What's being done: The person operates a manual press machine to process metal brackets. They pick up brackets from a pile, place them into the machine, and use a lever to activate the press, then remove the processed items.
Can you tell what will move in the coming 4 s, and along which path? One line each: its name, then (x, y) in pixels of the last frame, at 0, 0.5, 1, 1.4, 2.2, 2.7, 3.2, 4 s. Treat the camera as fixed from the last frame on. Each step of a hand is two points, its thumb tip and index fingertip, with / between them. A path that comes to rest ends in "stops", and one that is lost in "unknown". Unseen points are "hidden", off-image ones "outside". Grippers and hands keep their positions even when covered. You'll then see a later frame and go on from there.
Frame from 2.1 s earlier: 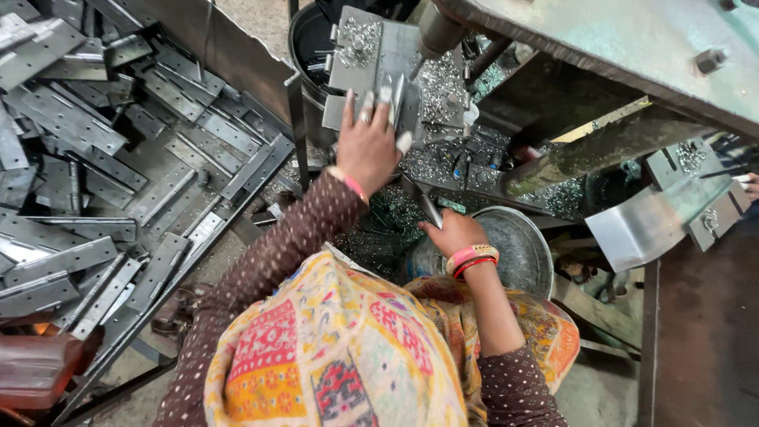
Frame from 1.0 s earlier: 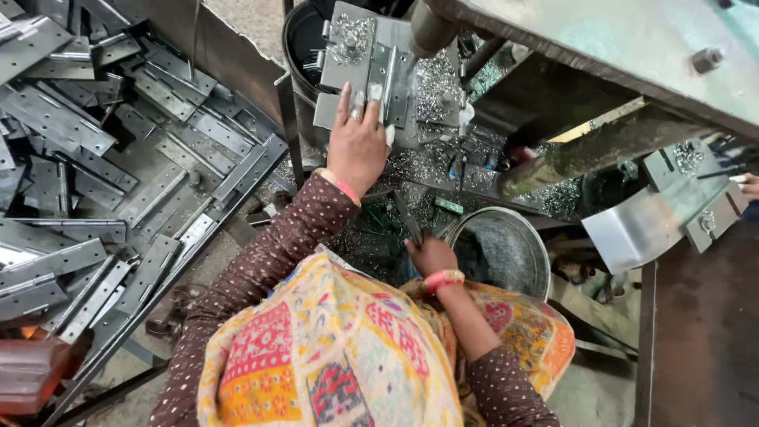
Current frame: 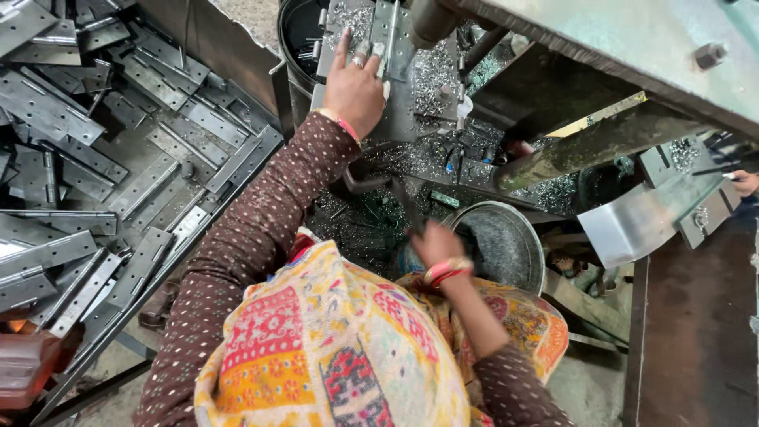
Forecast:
metal press lever: (409, 211) (422, 201) (420, 196) (419, 191) (424, 215) (420, 204) (408, 215) (409, 217)
steel hinge bracket: hidden hidden hidden hidden (300, 70) (387, 112) (389, 94) (387, 90)
left hand: (388, 82)/(371, 84) (394, 92)/(380, 87) (350, 118)/(350, 96) (54, 207)/(55, 196) (259, 89)/(274, 53) (401, 146)/(378, 130) (392, 136)/(377, 128) (388, 132)/(373, 124)

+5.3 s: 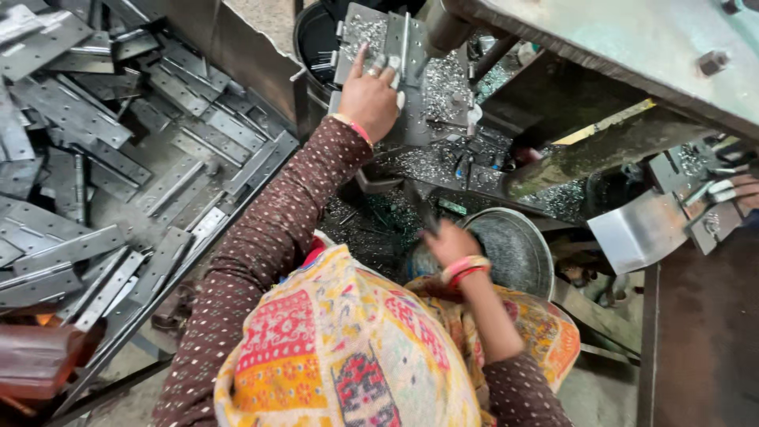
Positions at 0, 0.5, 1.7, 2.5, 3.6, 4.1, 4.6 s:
metal press lever: (423, 210) (432, 210) (410, 221) (412, 220) (416, 218) (431, 194) (425, 197)
steel hinge bracket: (404, 47) (407, 140) (398, 102) (396, 86) (401, 46) stops
left hand: (395, 101)/(385, 102) (404, 164)/(404, 153) (400, 135)/(383, 124) (396, 134)/(380, 130) (399, 97)/(383, 98) (257, 162)/(254, 146) (105, 189)/(64, 171)
right hand: (421, 233)/(438, 235) (425, 226)/(447, 230) (412, 235)/(427, 235) (411, 240)/(427, 243) (414, 240)/(428, 239) (429, 219)/(450, 224) (424, 223)/(448, 230)

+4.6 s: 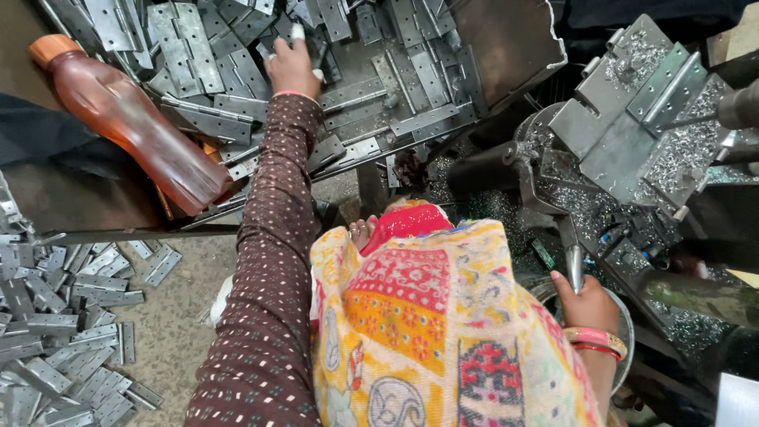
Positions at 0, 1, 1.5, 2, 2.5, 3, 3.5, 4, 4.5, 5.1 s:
metal press lever: (572, 251) (569, 263) (571, 262) (539, 262) (532, 262) (564, 262) (555, 263) (539, 262) (575, 272) (574, 265)
steel hinge bracket: hidden (615, 110) (625, 179) (643, 155) (639, 135) (660, 126) (659, 124) (677, 98) (634, 222) (634, 154)
left hand: (311, 74)/(295, 42) (578, 133)/(586, 115) (608, 217)/(591, 188) (606, 192)/(601, 169) (613, 170)/(599, 152) (612, 170)/(589, 167) (620, 162)/(599, 151) (634, 137)/(614, 125) (602, 239)/(617, 221) (621, 178)/(610, 137)
right hand: (555, 274)/(572, 296) (553, 278)/(571, 293) (551, 280)/(570, 295) (521, 279)/(531, 295) (521, 282)/(532, 297) (543, 278)/(561, 293) (536, 278)/(547, 291) (527, 279)/(536, 290) (555, 279)/(572, 294) (557, 277)/(571, 293)

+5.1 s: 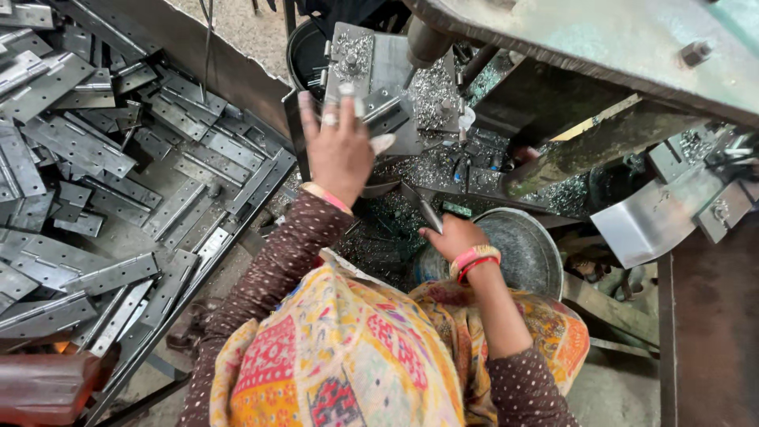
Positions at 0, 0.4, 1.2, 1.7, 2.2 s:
metal press lever: (427, 212) (425, 213) (413, 226) (422, 210) (419, 220)
steel hinge bracket: (379, 116) (389, 115) (385, 98) (386, 83) (388, 77)
left hand: (386, 137)/(356, 115) (401, 147)/(380, 135) (392, 129)/(374, 119) (395, 129)/(377, 132) (390, 126)/(373, 129)
right hand: (420, 231)/(443, 234) (420, 233)/(444, 234) (412, 246)/(430, 247) (420, 237)/(442, 236) (418, 243)/(436, 245)

